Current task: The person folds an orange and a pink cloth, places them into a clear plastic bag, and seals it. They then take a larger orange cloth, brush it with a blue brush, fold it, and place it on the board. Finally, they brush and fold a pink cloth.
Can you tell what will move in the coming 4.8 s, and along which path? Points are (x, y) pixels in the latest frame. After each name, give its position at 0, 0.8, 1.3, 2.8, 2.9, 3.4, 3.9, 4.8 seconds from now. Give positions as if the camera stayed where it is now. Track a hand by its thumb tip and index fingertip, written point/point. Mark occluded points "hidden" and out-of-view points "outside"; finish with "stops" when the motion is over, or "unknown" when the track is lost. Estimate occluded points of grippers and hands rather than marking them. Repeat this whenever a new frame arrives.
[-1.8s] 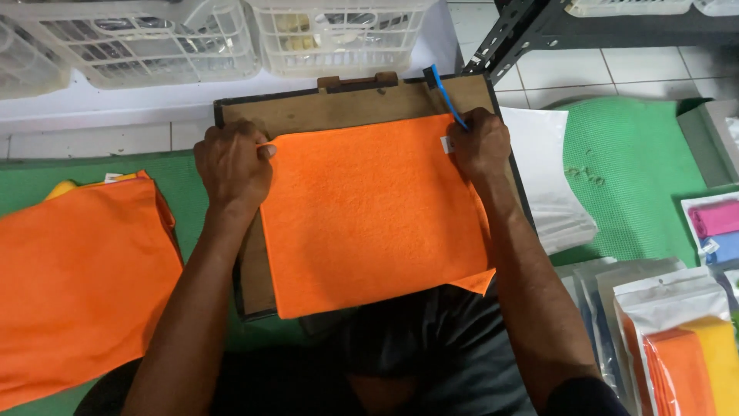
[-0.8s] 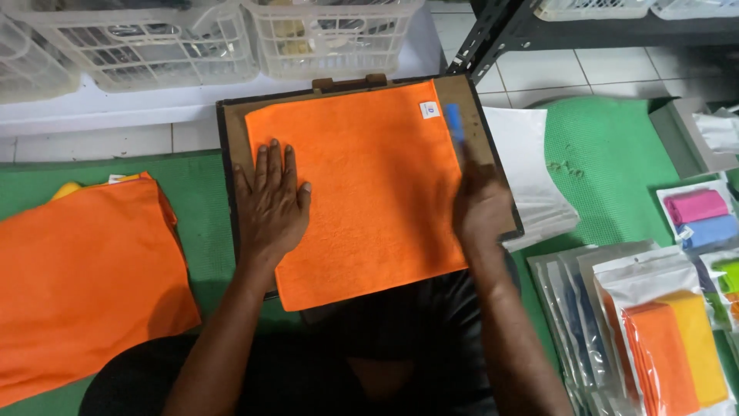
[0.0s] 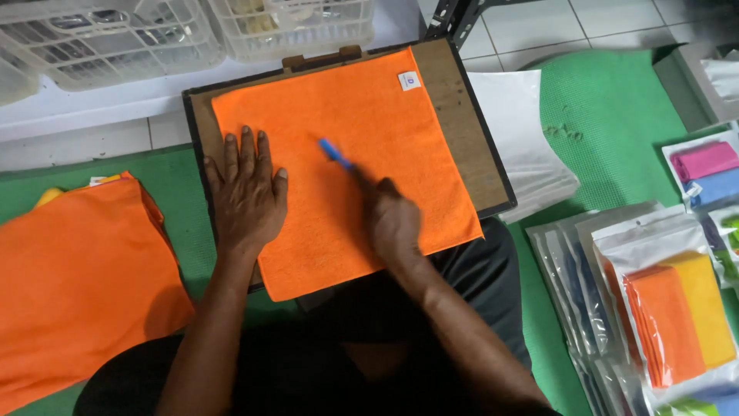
blue brush: (351, 168) (465, 157) (514, 163) (463, 139) (469, 137) (474, 147) (494, 166) (412, 191)
right hand: (382, 201)/(366, 202) (464, 187)/(454, 162) (511, 188)/(510, 165) (459, 165)/(456, 141) (466, 165)/(461, 150) (470, 176)/(469, 151) (485, 191)/(485, 174) (422, 223)/(421, 204)

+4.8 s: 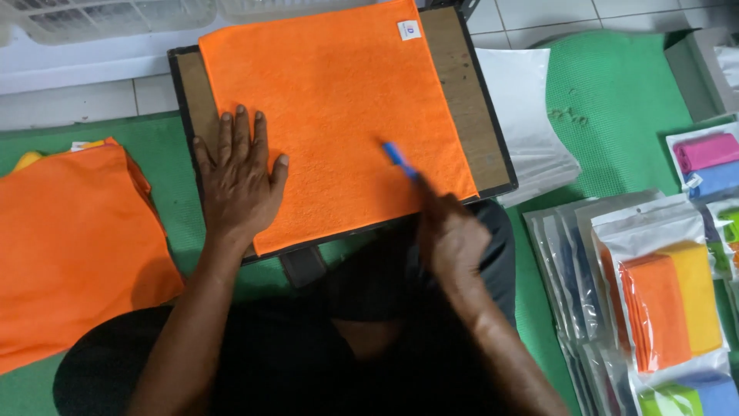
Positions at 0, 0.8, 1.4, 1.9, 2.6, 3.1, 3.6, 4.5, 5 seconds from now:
orange cloth with white tag: (335, 125) (335, 125) (335, 125) (335, 125) (335, 125) (349, 126) (345, 130) (325, 154) (325, 154)
blue brush: (412, 173) (470, 192) (405, 188) (269, 126) (467, 87) (473, 118) (488, 134) stops
left hand: (283, 161)/(259, 119) (282, 160)/(259, 120) (286, 243)/(259, 208) (273, 280)/(259, 246) (247, 271)/(249, 244) (264, 243)/(270, 260) (253, 249)/(258, 263) (190, 131)/(196, 132) (193, 119)/(203, 117)
right hand: (421, 206)/(420, 187) (481, 225)/(480, 198) (431, 218)/(410, 195) (275, 119)/(238, 115) (462, 106)/(468, 108) (473, 139)/(487, 131) (442, 220)/(443, 209) (400, 75)/(391, 73) (389, 68)/(394, 62)

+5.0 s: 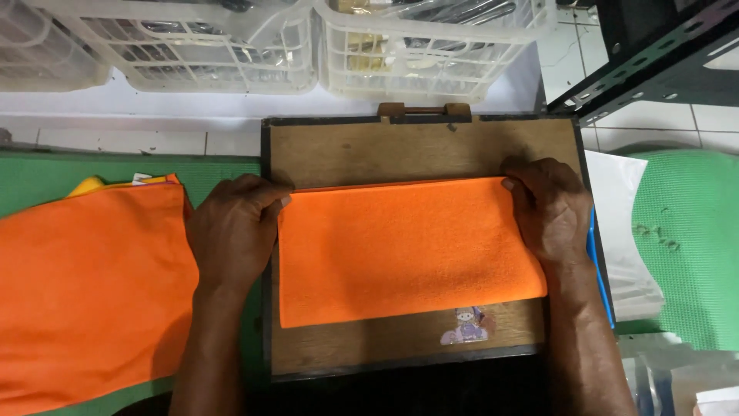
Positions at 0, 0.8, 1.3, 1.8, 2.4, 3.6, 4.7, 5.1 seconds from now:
orange cloth with white tag: (406, 250) (401, 248) (387, 250) (399, 241) (347, 264) (344, 250) (338, 251) (348, 246)
left hand: (280, 194)/(292, 194) (280, 199)/(283, 192) (386, 269)/(366, 221) (399, 278)/(383, 224) (376, 251)/(357, 230) (316, 235)/(295, 198) (302, 235)/(288, 182) (338, 231)/(339, 191)
right hand: (500, 175)/(506, 170) (509, 185)/(517, 164) (453, 271)/(463, 223) (507, 272)/(538, 255) (371, 312)/(379, 289) (403, 298)/(409, 259) (330, 322)/(379, 238) (334, 304)/(388, 222)

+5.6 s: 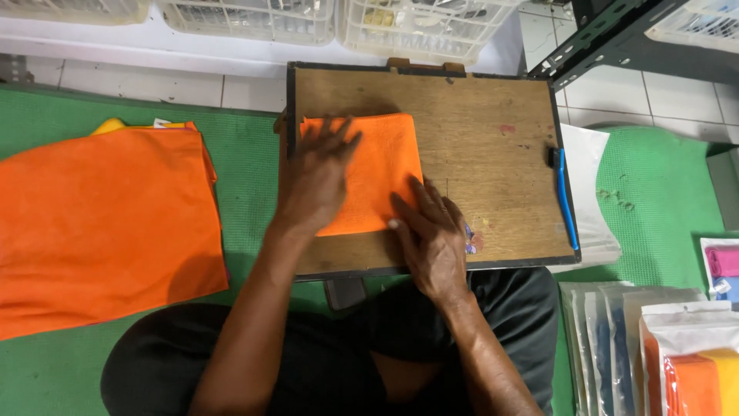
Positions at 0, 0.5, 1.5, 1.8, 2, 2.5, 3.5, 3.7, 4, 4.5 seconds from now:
orange cloth with white tag: (361, 173) (363, 171) (337, 170) (332, 172) (330, 173) (334, 175) (411, 189) (463, 159) (489, 124) (505, 113)
left hand: (345, 164)/(361, 134) (382, 191)/(395, 158) (333, 144)/(320, 129) (321, 147)/(308, 127) (316, 149)/(295, 114) (346, 141)/(336, 106) (395, 163)/(393, 104) (439, 135)/(435, 122) (473, 99)/(462, 90) (477, 94)/(486, 76)
right hand: (391, 217)/(397, 192) (394, 203)/(417, 196) (358, 220)/(347, 182) (351, 222)/(329, 186) (346, 231)/(323, 192) (339, 237)/(322, 193) (452, 204)/(440, 189) (505, 156)/(497, 146) (529, 110)/(522, 100) (541, 124)/(536, 106)

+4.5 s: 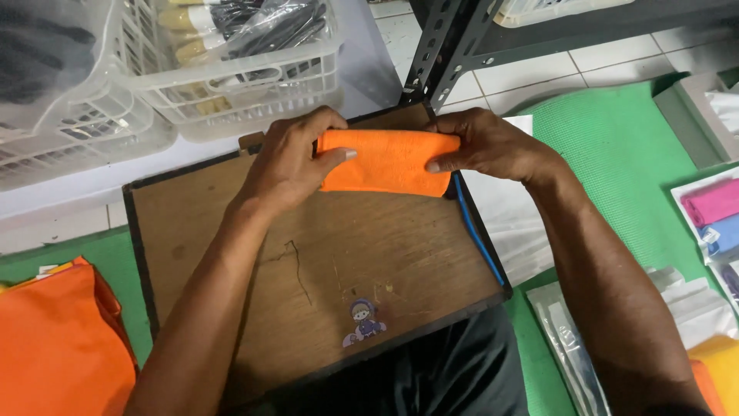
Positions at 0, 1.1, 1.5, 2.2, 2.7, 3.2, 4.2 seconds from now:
orange cloth with white tag: (388, 162) (382, 133) (385, 131) (391, 137) stops
second orange cloth: (58, 344) (58, 344) (58, 344) (58, 344) (58, 344) (70, 363) (2, 405)
left hand: (344, 156)/(345, 134) (346, 187)/(362, 148) (372, 150)/(361, 114) (353, 126)/(351, 108) (394, 165)/(368, 118) (136, 298)/(88, 293) outside
right hand: (431, 163)/(421, 143) (429, 137)/(406, 119) (402, 153)/(390, 120) (392, 183)/(396, 121) (387, 194)/(391, 126) outside (68, 351)/(95, 337)

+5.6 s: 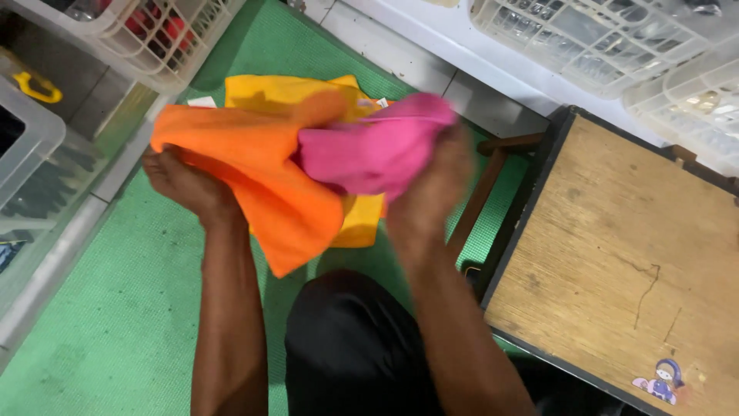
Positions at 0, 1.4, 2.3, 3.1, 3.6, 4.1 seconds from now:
second orange cloth: (254, 173) (360, 217) stops
pink cloth: (381, 148) outside outside outside (567, 370) (590, 318)
left hand: (164, 151)/(169, 155) outside outside outside (535, 235)/(523, 229) (522, 226)/(514, 218)
right hand: (454, 135)/(436, 128) outside outside unknown

